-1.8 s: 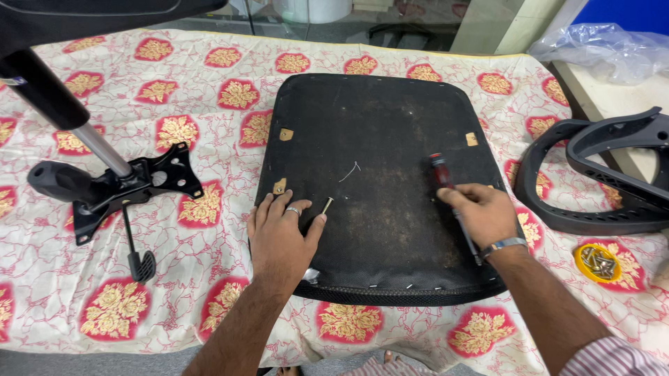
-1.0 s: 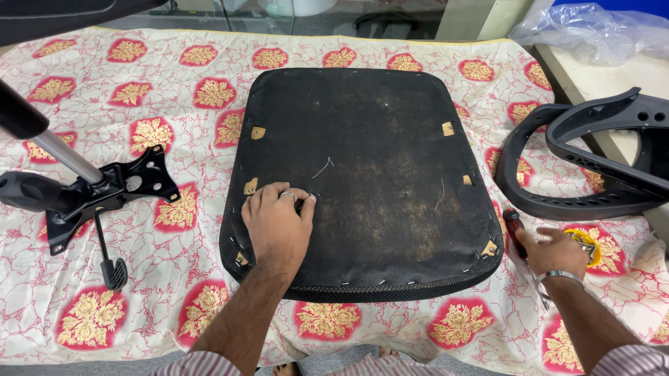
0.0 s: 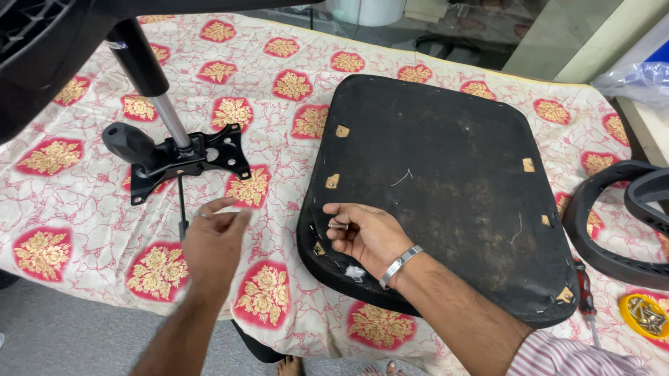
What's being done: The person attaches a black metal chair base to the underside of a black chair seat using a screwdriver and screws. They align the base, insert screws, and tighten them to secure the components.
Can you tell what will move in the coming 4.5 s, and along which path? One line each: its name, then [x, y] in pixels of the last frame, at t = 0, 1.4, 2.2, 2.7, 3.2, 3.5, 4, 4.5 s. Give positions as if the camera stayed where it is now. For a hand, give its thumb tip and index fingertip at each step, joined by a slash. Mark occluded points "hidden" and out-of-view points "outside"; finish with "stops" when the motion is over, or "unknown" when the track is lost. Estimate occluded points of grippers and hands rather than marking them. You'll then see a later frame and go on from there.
black chair base with gas lift and mounting plate: [163, 104] [163, 104] [178, 105] [192, 108] [193, 89] [231, 60] [392, 76] [479, 102]
left hand: [248, 212]/[235, 204] [123, 192]/[77, 171] [109, 124]/[125, 141] [122, 134]/[133, 138] [120, 120]/[130, 121] [150, 97]/[158, 107] [324, 123]/[323, 129] [442, 151]/[430, 160]
right hand: [338, 215]/[326, 210] [184, 237]/[194, 234] [160, 221]/[178, 211] [171, 191]/[179, 220] [175, 179]/[194, 208] [205, 173]/[227, 202] [377, 209]/[389, 238] [494, 225]/[510, 240]

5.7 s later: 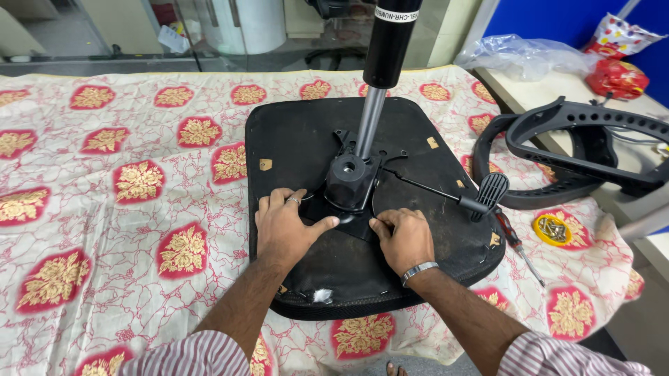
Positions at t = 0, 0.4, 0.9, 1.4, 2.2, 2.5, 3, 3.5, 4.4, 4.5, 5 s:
black chair base with gas lift and mounting plate: [373, 104] [366, 105] [353, 99] stops
left hand: [334, 224]/[301, 194] [342, 229]/[330, 204] [322, 221]/[316, 208] [321, 211]/[319, 213] [323, 210]/[319, 213] [323, 210]/[320, 210] [324, 213]/[322, 211] [322, 211]/[312, 216] [320, 210]/[312, 214] [320, 209]/[311, 213] [319, 211]/[316, 214]
right hand: [373, 224]/[381, 220] [398, 204]/[404, 201] [400, 199]/[405, 196] [401, 197]/[407, 197] [402, 197]/[408, 197] [402, 197]/[410, 198] [405, 196]/[410, 196] stops

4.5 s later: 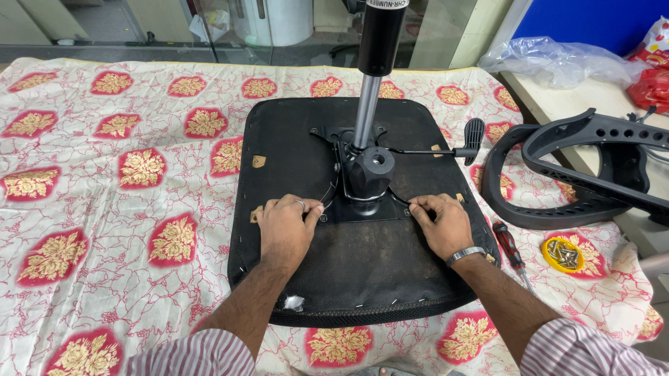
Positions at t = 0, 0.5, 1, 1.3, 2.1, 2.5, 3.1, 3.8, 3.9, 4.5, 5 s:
red and black screwdriver: [512, 255] [512, 255] [512, 255] [512, 255] [512, 255] [512, 255] [512, 255] [512, 255] [512, 255] [511, 255] [503, 192]
silver screw: hidden hidden hidden hidden hidden hidden hidden [397, 250] [401, 245] [314, 219] [324, 208]
left hand: [318, 209]/[309, 212] [317, 212]/[313, 215] [316, 212]/[314, 215] [317, 212]/[315, 214] [317, 211]/[313, 214] [316, 213]/[312, 215] [316, 213]/[315, 207] [405, 263]/[401, 252] [398, 257]/[400, 246] [315, 225]/[310, 221] [323, 213]/[328, 198]
right hand: [411, 208]/[412, 204] [411, 208]/[412, 203] [410, 206]/[411, 203] [410, 205]/[411, 202] [411, 205]/[412, 202] [411, 206]/[412, 203] [429, 205]/[422, 197] [401, 240]/[412, 225] [416, 242]/[416, 226] [498, 257]/[514, 256] [500, 201]/[525, 169]

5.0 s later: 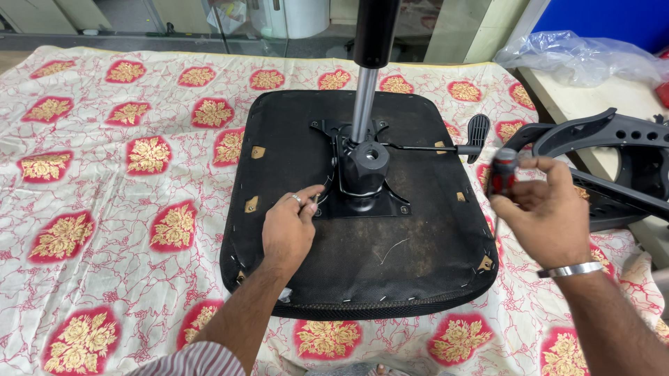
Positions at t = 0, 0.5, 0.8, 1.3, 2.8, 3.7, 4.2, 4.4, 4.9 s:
red and black screwdriver: [501, 190] [385, 189] [367, 183] [343, 168] [317, 148] [309, 145] [310, 144] [303, 145] [298, 147]
left hand: [314, 204]/[320, 189] [317, 206]/[317, 195] [319, 209]/[320, 196] [318, 211]/[318, 196] [321, 207]/[315, 199] stops
right hand: [497, 200]/[526, 167] [378, 201]/[408, 139] [362, 197]/[395, 134] [339, 180]/[372, 122] [319, 160]/[341, 98] [305, 148]/[322, 100] [308, 145]/[326, 104] [305, 144]/[312, 101] [299, 143]/[309, 109]

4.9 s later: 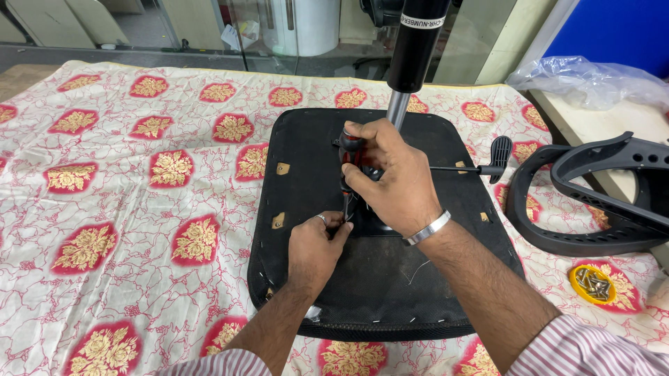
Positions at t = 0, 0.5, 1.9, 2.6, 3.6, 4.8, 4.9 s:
left hand: [348, 226]/[341, 221] [348, 225]/[342, 213] [348, 224]/[339, 214] [349, 224]/[341, 214] [345, 226]/[341, 215] [354, 214]/[345, 211] [354, 214]/[345, 211]
right hand: [342, 166]/[354, 134] [336, 167]/[344, 137] [335, 167]/[350, 139] [332, 171]/[356, 147] [333, 171]/[354, 145] [349, 167]/[351, 131] [351, 162]/[351, 133]

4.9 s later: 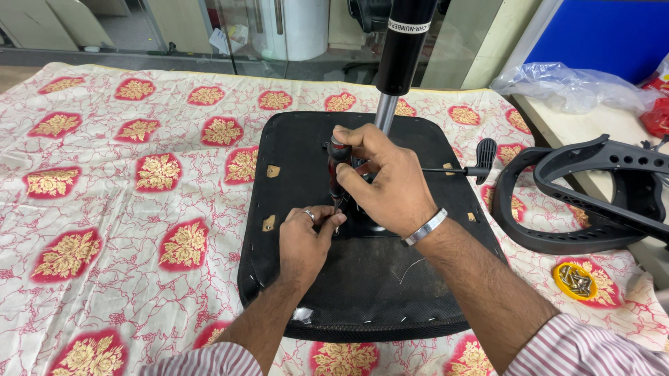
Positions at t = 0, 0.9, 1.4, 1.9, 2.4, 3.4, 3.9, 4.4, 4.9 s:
left hand: [343, 217]/[335, 214] [341, 216]/[333, 212] [338, 216]/[335, 211] [341, 230]/[333, 211] [338, 232]/[333, 210] [346, 224]/[332, 214] [342, 219]/[333, 216] [339, 218]/[332, 213] [346, 221]/[332, 213]
right hand: [339, 165]/[339, 137] [336, 178]/[343, 149] [334, 174]/[349, 153] [328, 175]/[348, 157] [324, 175]/[349, 157] [328, 171]/[348, 152] [318, 182]/[337, 160] [333, 176]/[346, 152] [334, 175]/[349, 148]

